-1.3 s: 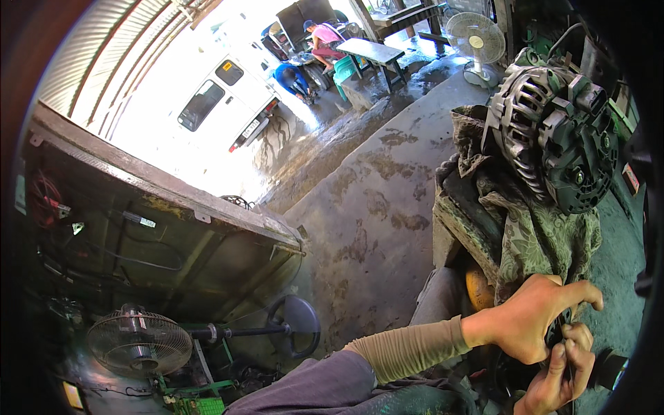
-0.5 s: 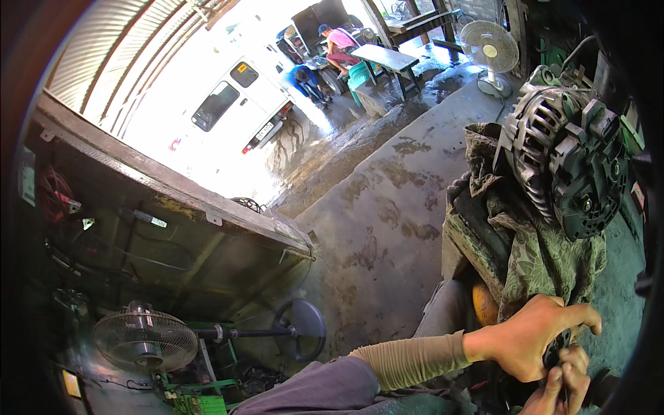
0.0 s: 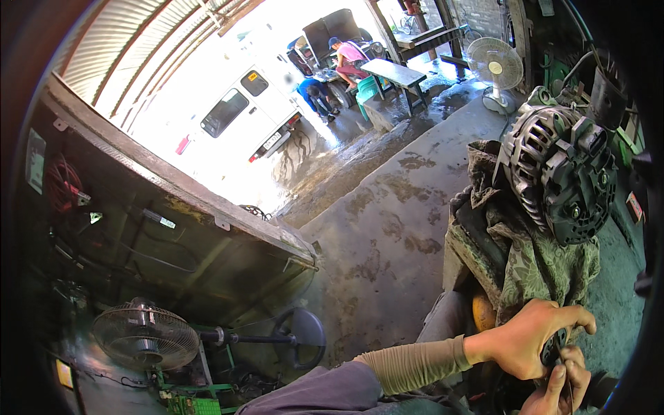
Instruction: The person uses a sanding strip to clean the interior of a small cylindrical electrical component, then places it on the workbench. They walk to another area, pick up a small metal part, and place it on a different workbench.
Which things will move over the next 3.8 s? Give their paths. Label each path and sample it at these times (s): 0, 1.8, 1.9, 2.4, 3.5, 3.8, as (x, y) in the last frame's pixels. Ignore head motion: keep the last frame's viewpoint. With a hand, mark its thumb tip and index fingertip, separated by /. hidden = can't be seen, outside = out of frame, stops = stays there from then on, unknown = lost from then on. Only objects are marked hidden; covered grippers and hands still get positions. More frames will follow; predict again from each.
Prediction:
round black solenoid cap: (553, 348) (545, 347) (547, 345) (549, 339) (540, 337) (531, 342)
orange hacksaw blade: (570, 392) (561, 389) (568, 400) (579, 407) outside outside
left hand: (544, 373)/(583, 330) (542, 373)/(582, 328) (545, 374)/(585, 325) (547, 359)/(586, 318) (543, 359)/(580, 317) (537, 370)/(563, 333)
right hand: (557, 363)/(564, 360) (552, 361)/(559, 356) (552, 365)/(560, 359) (559, 350)/(562, 354) (546, 350)/(557, 352) (537, 361)/(549, 359)

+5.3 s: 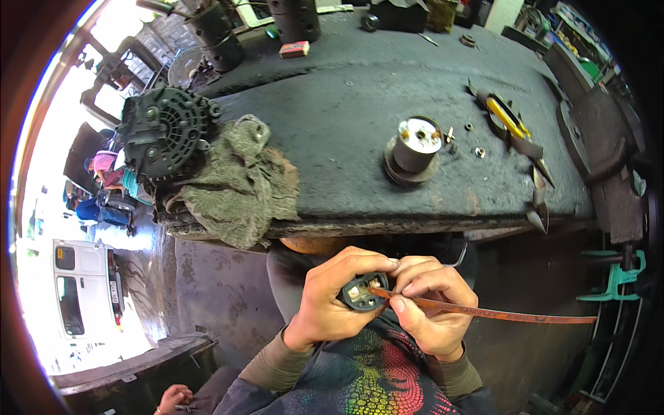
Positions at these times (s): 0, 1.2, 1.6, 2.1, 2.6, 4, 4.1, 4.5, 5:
round black solenoid cap: (364, 292) (366, 320) (369, 315) (386, 322) (393, 317) (391, 313) (390, 312) (389, 311) (395, 304)
orange hacksaw blade: (486, 313) (478, 332) (479, 343) (503, 347) (508, 353) (507, 344) (504, 348) (506, 351) (509, 346)
left hand: (388, 297)/(391, 257) (384, 315)/(391, 275) (396, 311)/(375, 267) (402, 313)/(412, 280) (413, 320)/(420, 290) (410, 312)/(420, 286) (414, 315)/(418, 287) (408, 312)/(422, 282) (415, 304)/(425, 276)
right hand: (392, 303)/(406, 290) (380, 326)/(391, 321) (379, 333)/(392, 326) (411, 331)/(428, 329) (408, 332)/(423, 330) (411, 327)/(427, 324) (409, 333)/(423, 330) (408, 330)/(423, 328) (411, 321)/(425, 318)

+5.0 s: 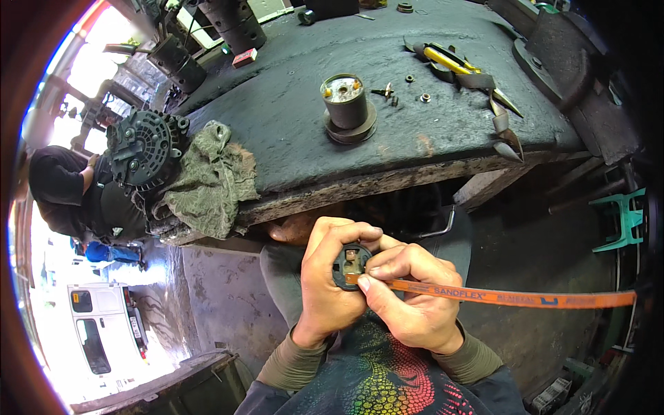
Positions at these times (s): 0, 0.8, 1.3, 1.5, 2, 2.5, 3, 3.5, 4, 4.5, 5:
round black solenoid cap: (352, 267) (349, 264) (348, 262) (333, 276) (337, 276) (334, 284) (335, 289) (331, 290) (329, 288) (331, 281) (328, 279)
orange hacksaw blade: (494, 297) (491, 255) (491, 292) (468, 303) (470, 304) (471, 318) (486, 310) (480, 321) (470, 309) (469, 326) (462, 320)
left hand: (379, 266)/(375, 231) (368, 249)/(362, 221) (370, 264)/(370, 232) (357, 274)/(352, 242) (358, 272)/(356, 239) (357, 282)/(358, 248) (362, 291)/(359, 252) (361, 291)/(352, 255) (360, 286)/(348, 243) (363, 273)/(339, 235) (361, 271)/(341, 234)
right hand: (365, 279)/(379, 274) (359, 254)/(371, 256) (359, 276)/(368, 272) (341, 287)/(353, 289) (347, 279)/(361, 277) (349, 293)/(363, 292) (348, 302)/(363, 297) (343, 308)/(356, 306) (340, 307)/(351, 300) (335, 294)/(351, 291) (337, 290)/(353, 286)

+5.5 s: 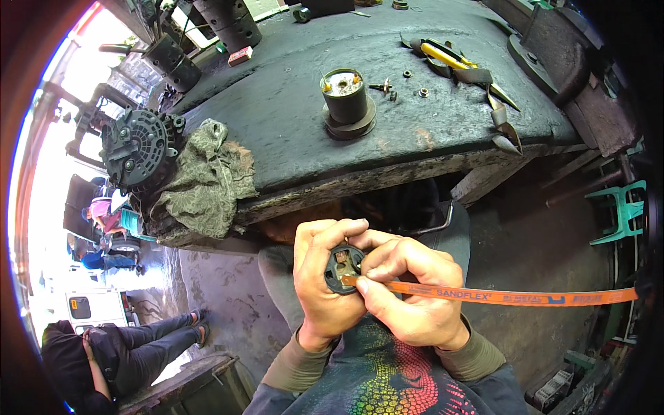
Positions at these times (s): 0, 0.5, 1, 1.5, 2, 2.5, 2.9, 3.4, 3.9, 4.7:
round black solenoid cap: (344, 270) (347, 269) (350, 270) (352, 269) (347, 268) (349, 271) (347, 277) (344, 281) (325, 269) (340, 266)
orange hacksaw blade: (492, 297) (491, 275) (455, 341) (448, 336) (491, 265) (494, 259) (488, 262) (498, 256) (519, 85) (504, 83)
left hand: (375, 260)/(359, 222) (371, 265)/(360, 220) (377, 266)/(362, 219) (379, 268)/(362, 218) (369, 273)/(357, 222) (371, 275)/(357, 221) (364, 279)/(354, 225) (363, 280)/(348, 225) (355, 278)/(331, 228) (372, 284)/(335, 224)
right hand: (361, 281)/(377, 277) (377, 260)/(388, 253) (365, 286)/(374, 281) (364, 284)/(373, 278) (412, 257)/(425, 250) (418, 255)/(428, 252) (409, 260)/(419, 260) (408, 260)/(416, 258) (507, 153)/(521, 163) (388, 87)/(389, 83)

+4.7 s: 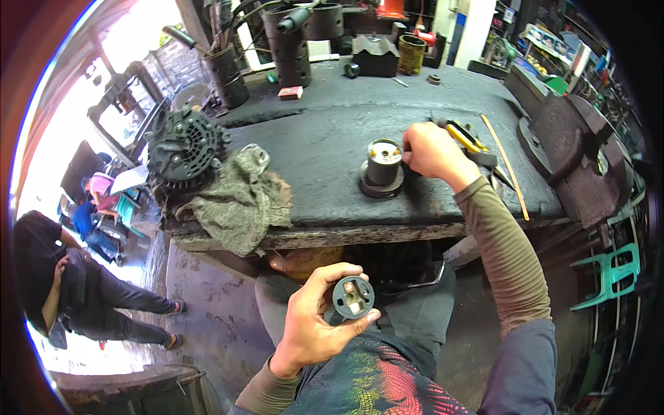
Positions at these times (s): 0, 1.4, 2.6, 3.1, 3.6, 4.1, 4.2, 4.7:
round black solenoid cap: (353, 298) (367, 304) (366, 319) stops
left hand: (376, 316)/(356, 263) (377, 316)/(372, 271) (378, 333)/(379, 288) (378, 332)/(385, 286) stops
right hand: (410, 156)/(412, 153) (378, 316)/(382, 289) (378, 330)/(378, 309) (383, 326)/(385, 306) stops

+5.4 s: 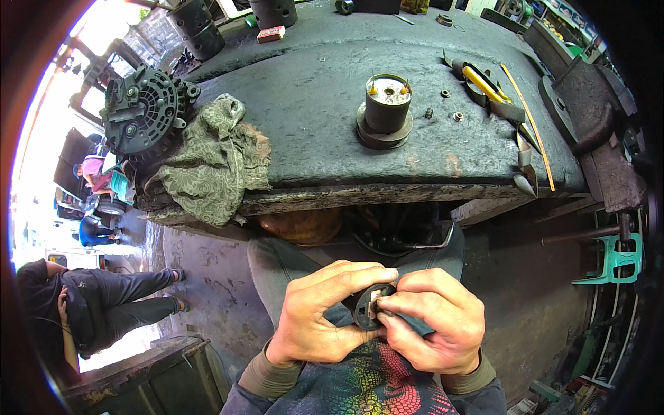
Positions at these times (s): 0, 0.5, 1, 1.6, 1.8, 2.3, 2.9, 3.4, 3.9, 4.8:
round black solenoid cap: (371, 306) (372, 306) (372, 307) (371, 306) (372, 302) (366, 297) (353, 274) (336, 219) (316, 155) (353, 168)
small metal contact plunger: (375, 304) (375, 304) (375, 305) (374, 304) (376, 302) (367, 297) (407, 278) (477, 137) (484, 116) (448, 123)
left hand: (385, 324)/(390, 270) (384, 325)/(390, 270) (381, 324)/(391, 272) (383, 325)/(389, 270) (390, 330)/(389, 265) (387, 338)/(380, 263) (378, 299)/(362, 238) (361, 227)/(365, 241) (358, 149)/(355, 137) (402, 175)/(364, 122)
right hand: (385, 318)/(387, 298) (385, 318)/(387, 300) (383, 319)/(388, 303) (380, 317)/(386, 301) (380, 321)/(388, 291) (389, 320)/(403, 271) (402, 294)/(407, 263) (466, 139)/(468, 126) (477, 109)/(473, 105) (440, 124)/(445, 120)

